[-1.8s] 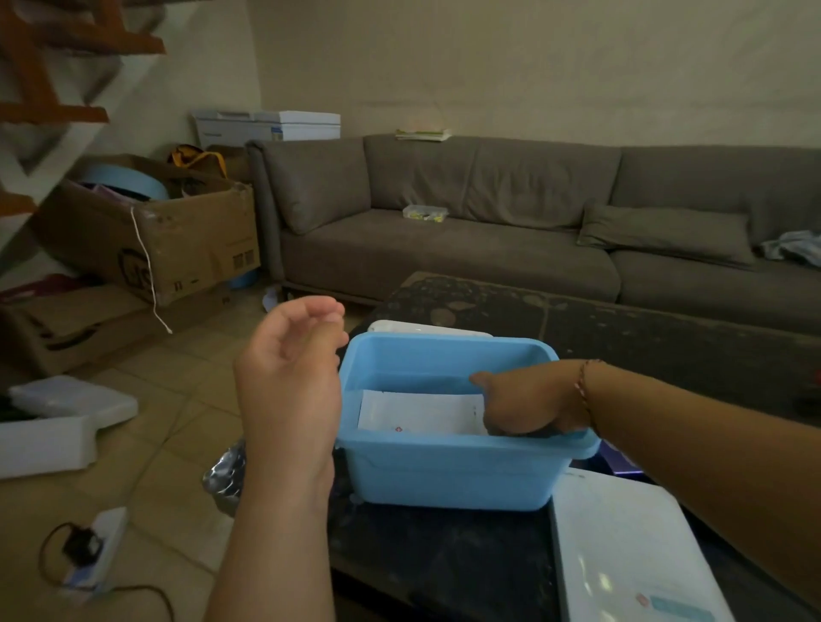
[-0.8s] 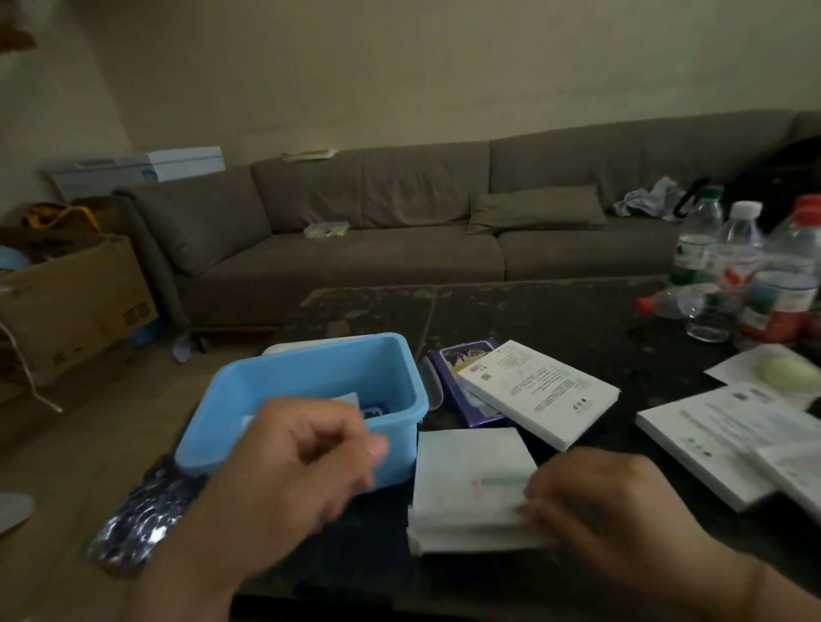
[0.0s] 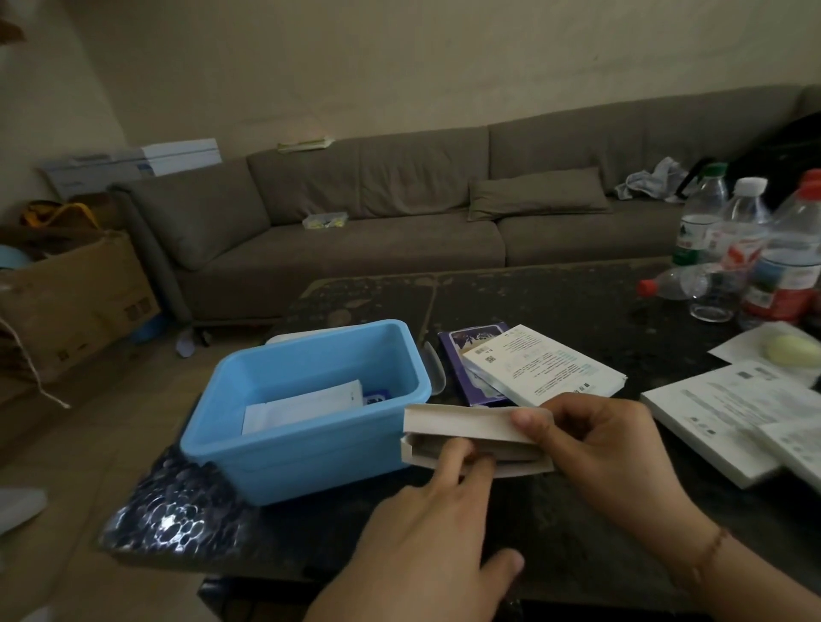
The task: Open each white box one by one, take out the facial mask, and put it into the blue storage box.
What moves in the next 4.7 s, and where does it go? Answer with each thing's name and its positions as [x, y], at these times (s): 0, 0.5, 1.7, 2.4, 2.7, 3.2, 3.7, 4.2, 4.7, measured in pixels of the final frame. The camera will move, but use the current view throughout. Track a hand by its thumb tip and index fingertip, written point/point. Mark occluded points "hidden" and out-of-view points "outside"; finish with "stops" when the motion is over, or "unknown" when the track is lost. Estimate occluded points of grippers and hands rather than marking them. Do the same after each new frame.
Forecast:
white facial mask box: [475, 439] [477, 443] [411, 498] [411, 498] [411, 498] [411, 498] [411, 498] [455, 495] [473, 434]
white facial mask sachet: hidden [504, 482] [319, 412] [303, 371] [304, 396] [304, 409] stops
left hand: [538, 553]/[522, 439] [504, 493]/[517, 456] [245, 385]/[220, 349] [95, 374]/[91, 363] [85, 376]/[88, 363] [88, 370]/[95, 358] [102, 364]/[112, 353] [268, 382]/[290, 419] [495, 504]/[507, 429]
right hand: [522, 417]/[520, 432] [521, 431]/[520, 441] [390, 414]/[385, 359] [326, 346]/[326, 329] [326, 386]/[323, 373] [342, 398]/[352, 383] [350, 358]/[337, 342] [463, 621]/[489, 582] [512, 422]/[521, 439]

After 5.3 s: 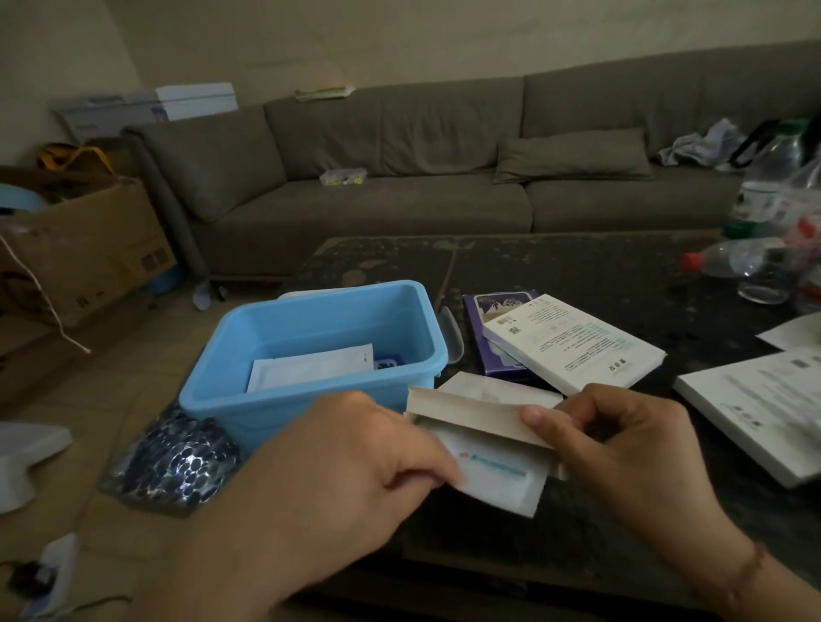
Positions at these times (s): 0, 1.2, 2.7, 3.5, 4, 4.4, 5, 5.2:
white facial mask box: [490, 410] [461, 466] [461, 466] [461, 466] [461, 466] [461, 466] [490, 430] [511, 419]
white facial mask sachet: [490, 469] [287, 293] [299, 372] [303, 377] stops
left hand: [455, 479]/[494, 444] [202, 330]/[193, 292] [102, 324]/[134, 303] [146, 307]/[137, 294] [286, 406]/[192, 304] [272, 393]/[237, 305] [475, 536]/[505, 501] [488, 449]/[517, 434]
right hand: [533, 423]/[547, 439] [366, 259]/[353, 260] [303, 385]/[327, 373] [288, 370]/[306, 371] [270, 394]/[292, 383] [340, 324]/[344, 318] [533, 456]/[539, 470] [564, 409]/[561, 431]

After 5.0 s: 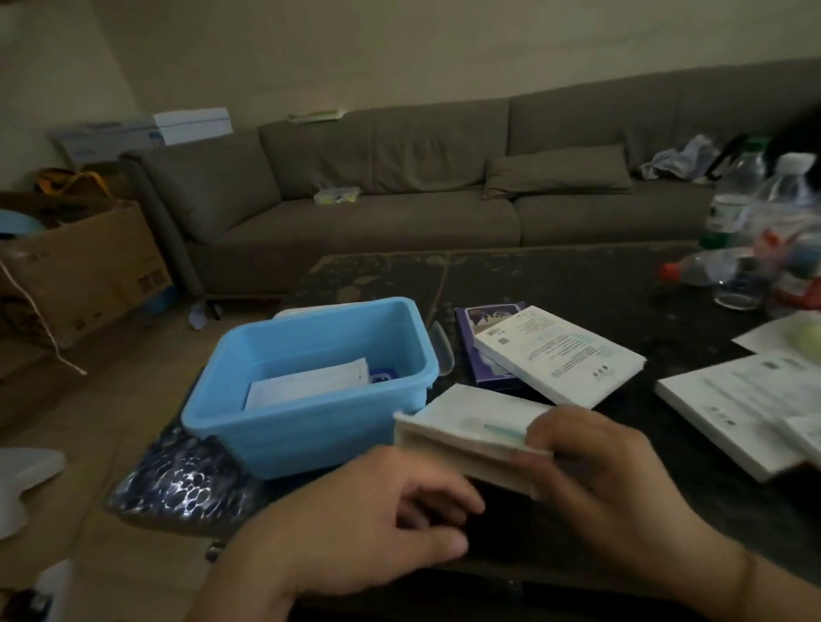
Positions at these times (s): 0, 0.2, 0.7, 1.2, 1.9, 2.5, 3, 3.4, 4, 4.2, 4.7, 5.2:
white facial mask box: [477, 433] [495, 422] [479, 410] [516, 426] [367, 466] stops
white facial mask sachet: hidden hidden hidden [433, 421] [401, 391] [305, 322] [289, 382] [309, 332] [307, 378] [305, 381] stops
left hand: [465, 533]/[493, 500] [475, 451]/[501, 436] [509, 465]/[523, 419] [416, 388]/[428, 385] [277, 344]/[285, 354] [206, 372]/[208, 321] [197, 337]/[214, 341] [73, 355]/[94, 343] [75, 370]/[96, 351] [75, 370]/[96, 349] [83, 364]/[103, 345] [167, 306]/[180, 303]
right hand: [516, 456]/[523, 470] [543, 411]/[541, 432] [533, 400]/[534, 422] [519, 452]/[520, 475] [443, 383]/[375, 421] [339, 290]/[323, 288] [301, 331]/[290, 327] [326, 297]/[318, 301] [312, 368]/[318, 367] [322, 355]/[329, 345] [357, 360]/[338, 346] [469, 543]/[454, 516]

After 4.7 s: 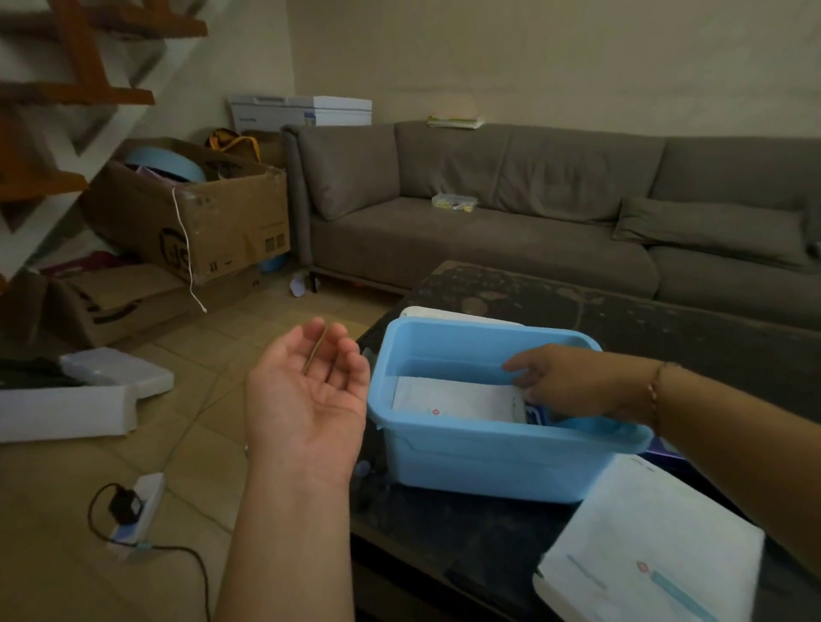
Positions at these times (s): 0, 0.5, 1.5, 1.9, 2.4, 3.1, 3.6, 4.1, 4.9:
white facial mask box: [652, 549] [652, 549] outside outside outside outside outside outside outside
left hand: [308, 325]/[327, 310] [436, 296]/[452, 296] outside outside/[805, 393] [736, 486]/[767, 435] [792, 464]/outside outside/[800, 462] outside outside
right hand: [525, 389]/[497, 366] outside outside outside outside outside outside outside outside

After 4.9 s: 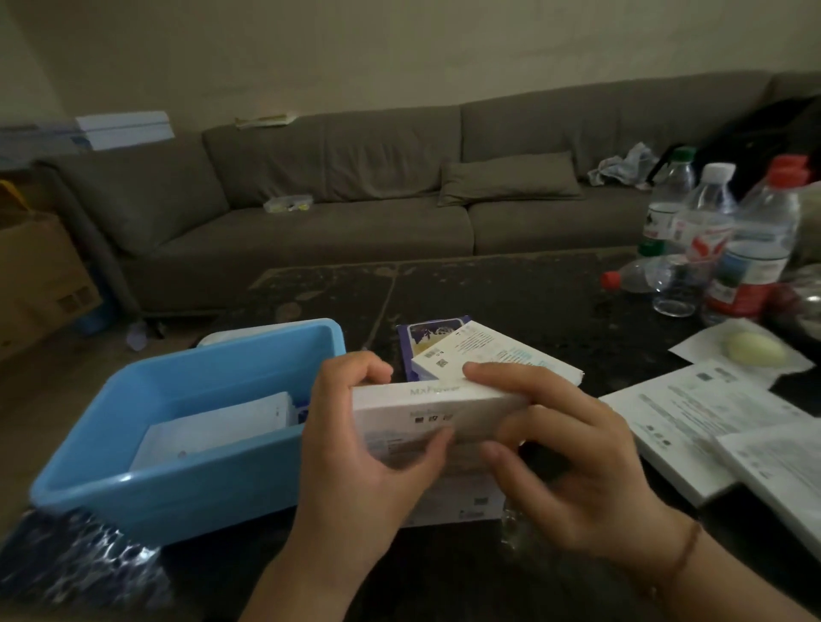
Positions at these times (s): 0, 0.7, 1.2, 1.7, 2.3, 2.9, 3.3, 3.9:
white facial mask box: [439, 442] [526, 303] [465, 351] stops
white facial mask box: [693, 421] [693, 421] [693, 421] [737, 394] [497, 448] [396, 538] [405, 558] [379, 577]
left hand: [457, 440]/[399, 366] [370, 395]/[295, 312] [381, 380]/[333, 316] [387, 391]/[353, 335] [550, 479]/[524, 428] [409, 391]/[434, 401] [407, 391]/[430, 402] [414, 413]/[439, 442]
right hand: [480, 439]/[482, 440] [550, 351]/[570, 317] [578, 421]/[611, 368] [617, 388]/[583, 347] [496, 402]/[453, 379] [449, 449]/[453, 424] [450, 422]/[440, 424] [487, 363]/[475, 398]

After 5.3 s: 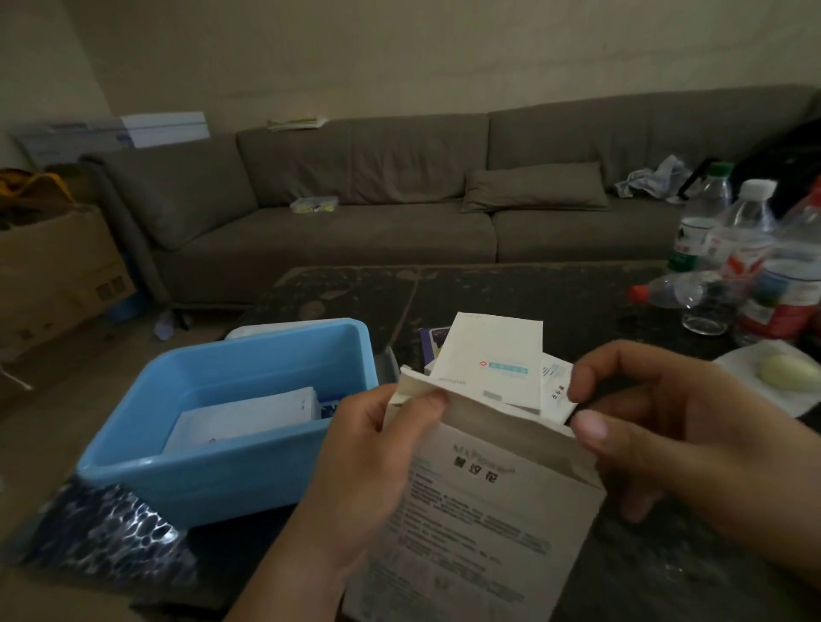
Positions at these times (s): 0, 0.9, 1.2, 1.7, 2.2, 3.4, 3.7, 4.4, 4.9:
white facial mask box: [477, 507] [496, 452] [486, 467] [458, 513] [433, 556] [558, 521] [551, 501] stops
white facial mask sachet: hidden hidden hidden hidden hidden [385, 614] [324, 610] [147, 385] [255, 368]
left hand: [447, 378]/[477, 406] [440, 382]/[415, 392] [487, 494]/[481, 490] unknown
right hand: [579, 435]/[565, 404] [616, 443]/[612, 397] [581, 474]/[580, 412] unknown

